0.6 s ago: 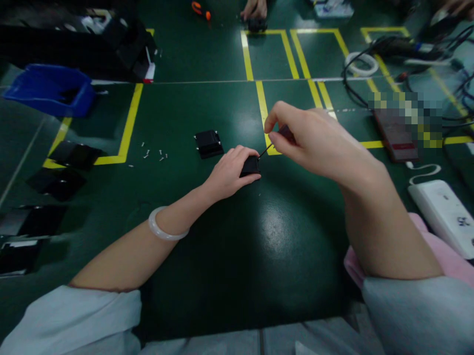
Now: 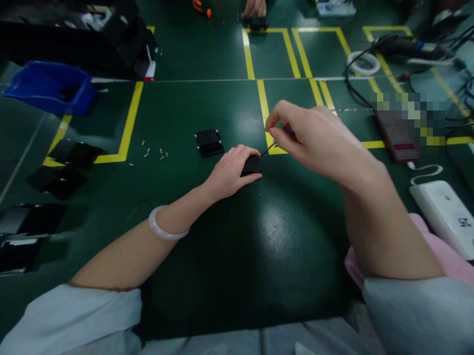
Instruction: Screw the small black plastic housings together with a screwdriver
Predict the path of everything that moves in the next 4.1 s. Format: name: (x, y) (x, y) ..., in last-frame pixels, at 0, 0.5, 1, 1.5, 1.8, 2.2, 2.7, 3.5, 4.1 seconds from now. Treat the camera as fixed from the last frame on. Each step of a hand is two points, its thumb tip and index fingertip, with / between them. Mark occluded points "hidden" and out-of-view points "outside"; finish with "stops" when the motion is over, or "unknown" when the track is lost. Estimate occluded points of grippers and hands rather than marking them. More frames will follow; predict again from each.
right hand: (272, 130)/(266, 129) (274, 135)/(262, 121) (270, 136)/(267, 130) (271, 132)/(267, 131) (268, 131)/(268, 132) (271, 132)/(268, 129) (272, 135)/(265, 129) (274, 134)/(264, 117) (271, 131)/(265, 134)

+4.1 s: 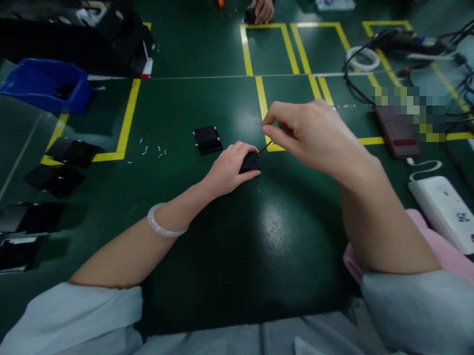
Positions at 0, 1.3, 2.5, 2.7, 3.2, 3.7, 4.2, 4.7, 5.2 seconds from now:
right hand: (269, 127)/(263, 130) (271, 129)/(260, 121) (271, 132)/(260, 123) (264, 135)/(261, 126) (266, 133)/(262, 125) (265, 131)/(264, 127) stops

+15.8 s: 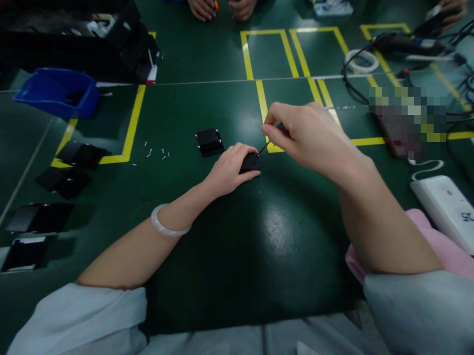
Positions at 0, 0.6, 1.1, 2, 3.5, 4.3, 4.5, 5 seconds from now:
right hand: (266, 126)/(265, 130) (267, 131)/(259, 124) (263, 128)/(261, 130) (268, 130)/(260, 121) (264, 136)/(260, 126) (265, 130)/(262, 129) (270, 129)/(262, 125) (270, 129)/(259, 120)

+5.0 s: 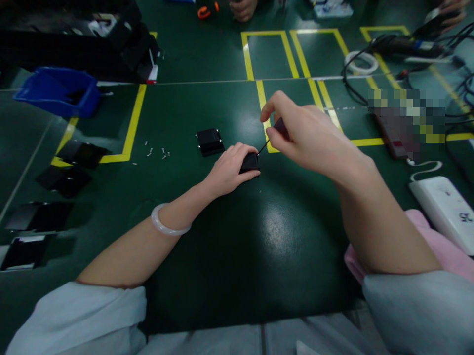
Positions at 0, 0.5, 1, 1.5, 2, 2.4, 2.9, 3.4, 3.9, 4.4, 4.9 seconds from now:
right hand: (270, 129)/(260, 120) (266, 129)/(261, 126) (269, 128)/(261, 121) (267, 129)/(260, 121) (265, 130)/(263, 133) (266, 130)/(261, 130) (268, 132)/(258, 117) (265, 128)/(261, 128) (267, 124)/(266, 128) (267, 127)/(263, 130) (268, 127)/(259, 120)

